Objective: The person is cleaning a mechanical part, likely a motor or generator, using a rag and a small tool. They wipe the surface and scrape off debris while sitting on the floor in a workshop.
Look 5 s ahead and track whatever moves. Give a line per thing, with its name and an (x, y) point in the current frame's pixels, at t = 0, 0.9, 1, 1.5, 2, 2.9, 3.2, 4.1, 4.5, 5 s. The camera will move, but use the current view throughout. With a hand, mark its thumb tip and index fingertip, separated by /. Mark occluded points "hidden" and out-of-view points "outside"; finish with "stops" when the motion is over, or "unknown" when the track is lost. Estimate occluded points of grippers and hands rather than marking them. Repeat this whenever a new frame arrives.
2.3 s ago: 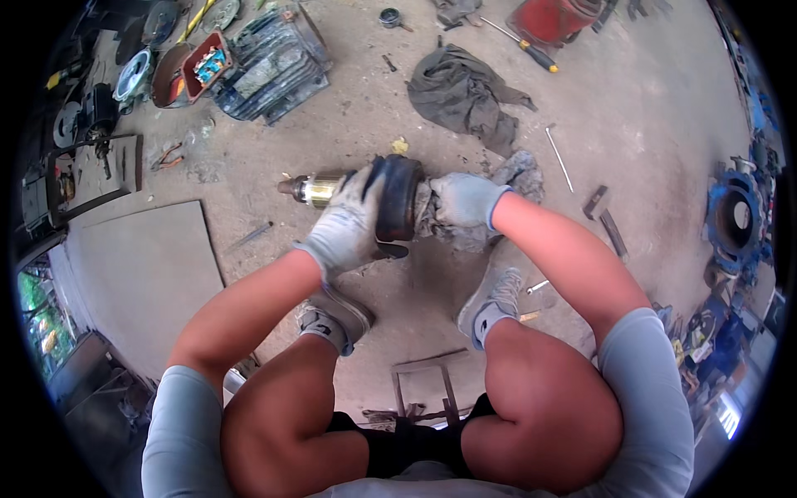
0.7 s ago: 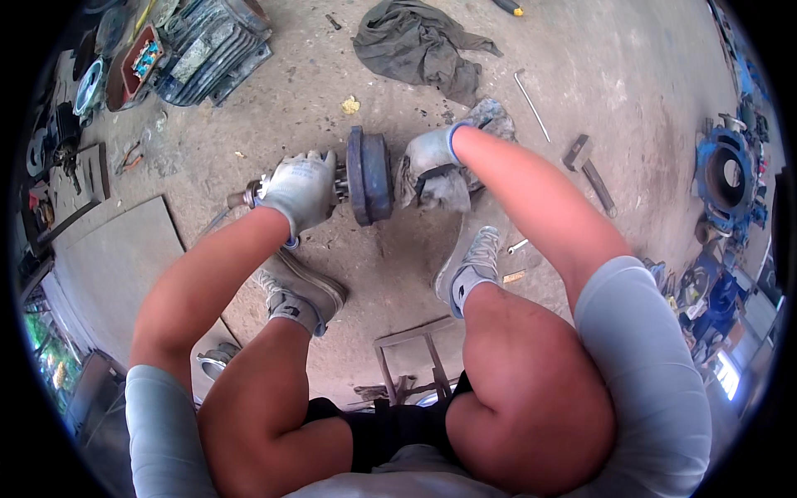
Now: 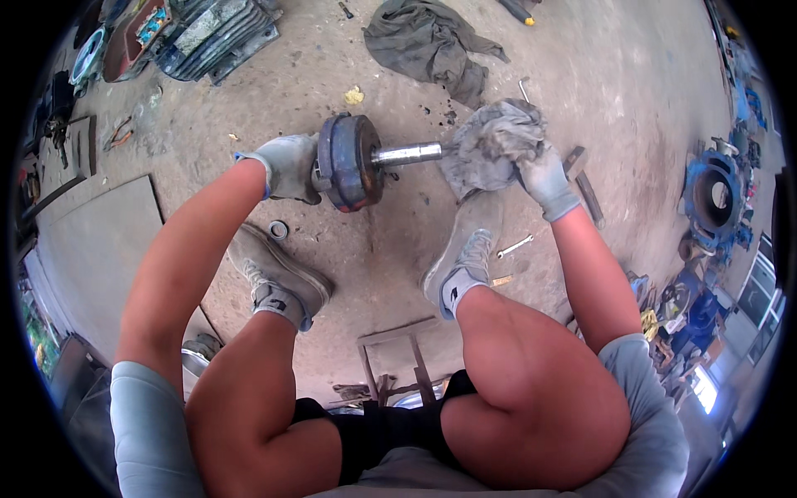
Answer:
rotor shaft with blue housing: (339, 162) (342, 160) (344, 161) (346, 179) (338, 163) (340, 147) (337, 147) (335, 151) (338, 148) (340, 138)
light grey rag: (492, 147) (445, 158) (448, 159) (461, 162) (559, 151) (398, 81) (406, 71) (416, 100) (422, 91) (425, 84)
left hand: (316, 198)/(325, 162) (322, 187)/(319, 145) (323, 190)/(322, 146) (315, 208)/(324, 166) (313, 197)/(318, 152) (320, 183)/(318, 139) (319, 179)/(313, 138) (317, 156)/(318, 127) (319, 163)/(318, 115) (322, 162)/(320, 111)
right hand: (506, 151)/(499, 128) (401, 143)/(402, 141) (398, 141)/(403, 139) (423, 231)/(412, 219) (625, 129)/(602, 101) (415, 137)/(394, 90) (382, 131)/(383, 127) (381, 159)/(387, 155) (388, 152)/(388, 148) (390, 134)/(393, 133)

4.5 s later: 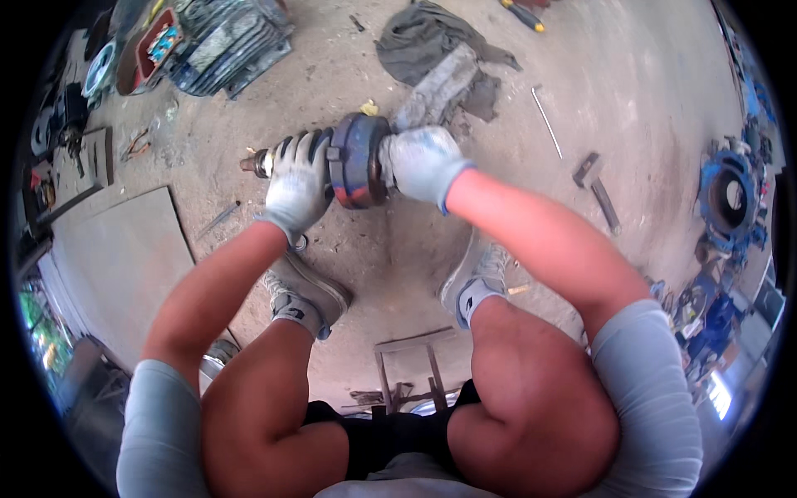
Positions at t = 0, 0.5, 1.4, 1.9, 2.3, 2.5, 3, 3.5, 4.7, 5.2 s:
light grey rag: (430, 102) (432, 95) (480, 104) (434, 93) (441, 84) (437, 84) (417, 154) (407, 142) (449, 140) (456, 190)
left hand: (331, 177)/(329, 130) (335, 176)/(331, 126) (329, 180)/(335, 131) (332, 180)/(334, 130) (335, 179)/(334, 126) (331, 181)/(327, 127) (328, 194)/(330, 145) (328, 183)/(327, 132) stops
right hand: (399, 165)/(399, 160) (401, 146)/(403, 145) (482, 131)/(480, 99) (402, 147)/(401, 141) (412, 121)/(414, 119) (378, 123)/(385, 133) (428, 236)/(410, 217) (415, 180)/(423, 178) (390, 164)/(388, 166) (469, 187)/(459, 187)

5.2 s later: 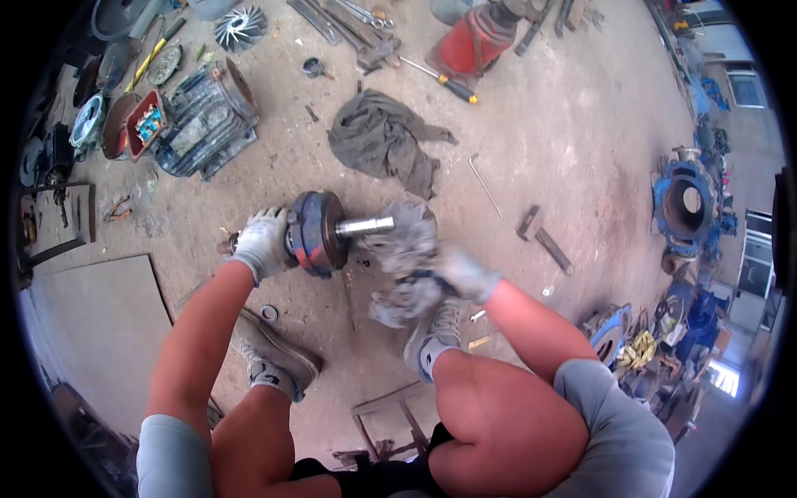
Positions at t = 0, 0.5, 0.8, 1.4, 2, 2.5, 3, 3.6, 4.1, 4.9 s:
light grey rag: (406, 261) (568, 112) (525, 128) stops
dark olive cloth: (384, 138) (384, 138) (384, 138) (573, 104) (537, 95) (511, 90) stops
small silver wrench: (479, 315) (479, 315) (479, 315) (479, 315) (484, 313) (493, 304) (496, 290) (422, 280) (344, 267) (343, 270)
small metal ring: (269, 312) (269, 312) (269, 312) (269, 312) (269, 312) (269, 312) (269, 312) (269, 312) (269, 312) (198, 273)
left hand: (295, 259)/(288, 213) (299, 254)/(292, 208) (289, 260)/(284, 212) (289, 258)/(283, 215) (293, 261)/(288, 216) (292, 258)/(287, 213) (263, 309)/(246, 281) (262, 313)/(254, 294) (228, 291)/(220, 295) (204, 271)/(183, 257)
right hand: (414, 259)/(405, 259) (544, 135)/(561, 113) (386, 153)/(399, 100) (584, 103)/(578, 89) (493, 313)/(496, 297) (492, 321)/(503, 310) (507, 296)/(510, 291) (421, 256)/(408, 250) (350, 259)/(341, 281) (342, 263)/(333, 276)

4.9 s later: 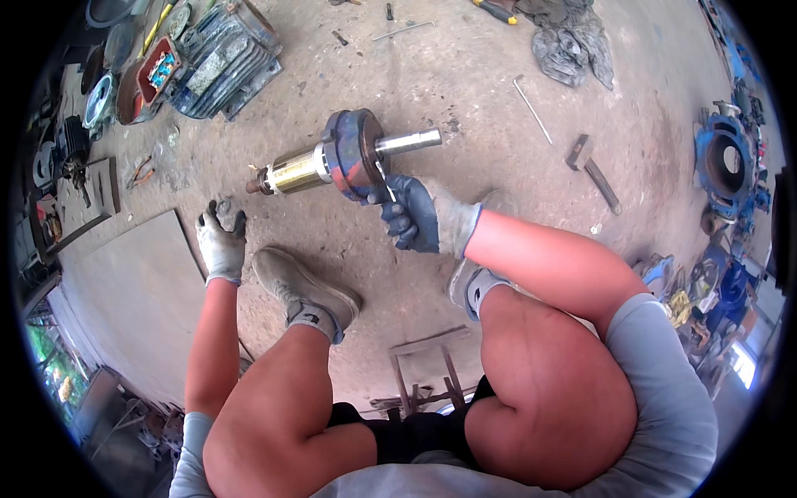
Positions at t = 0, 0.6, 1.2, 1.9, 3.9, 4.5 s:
small silver wrench: (387, 184) (382, 183) (389, 184) (385, 192) (390, 170) (374, 172)
small metal ring: (227, 212) (204, 196) stops
left hand: (235, 212)/(211, 201) (358, 133)/(323, 112) (362, 134)/(347, 109) (362, 142)/(350, 115) (355, 129)/(350, 109) (357, 129)/(349, 109)
right hand: (385, 184)/(376, 198) (372, 182)/(363, 192) (377, 180)/(374, 200) (372, 197)/(377, 198) (397, 182)/(398, 171) (383, 173)/(390, 201)

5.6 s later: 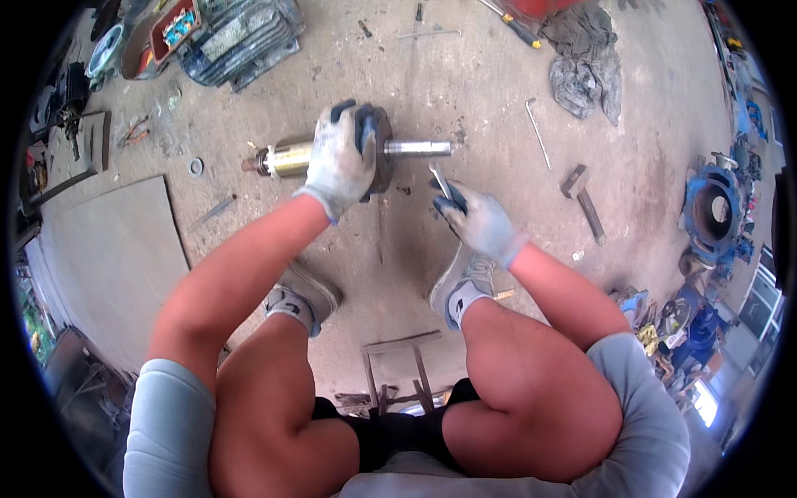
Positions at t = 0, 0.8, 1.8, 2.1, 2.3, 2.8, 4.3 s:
rotor shaft with blue housing: (349, 153) (349, 190) stops
small silver wrench: (442, 183) (403, 156) (395, 143) (404, 147) (400, 151) hidden hidden
left hand: (368, 135)/(369, 110) (362, 159)/(353, 137) (366, 170)/(356, 141) (365, 161)/(361, 144) (363, 161)/(361, 144) (362, 163)/(357, 146) (358, 166)/(351, 145)
right hand: (445, 209)/(444, 193) (412, 122)/(401, 145) (393, 131)/(388, 149) (396, 133)/(403, 144) (391, 151)/(399, 146) (416, 197)/(407, 187) (401, 179)/(403, 170)

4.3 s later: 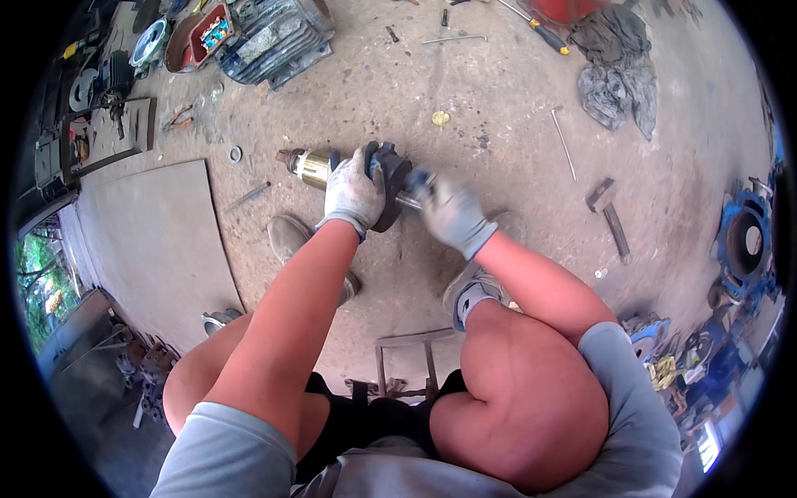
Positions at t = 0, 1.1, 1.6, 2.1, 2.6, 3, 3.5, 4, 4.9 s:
small silver wrench: hidden (425, 158) (443, 175) (423, 167) (422, 169) (429, 159) (432, 163) (427, 164) (417, 166)
right hand: (413, 179)/(417, 170) (427, 143)/(420, 157) (441, 166)/(432, 166) (438, 148)/(430, 157) (430, 153)/(425, 161) (427, 153)/(421, 162) (442, 146)/(431, 158) (397, 194)/(398, 177) (409, 181)/(410, 176)

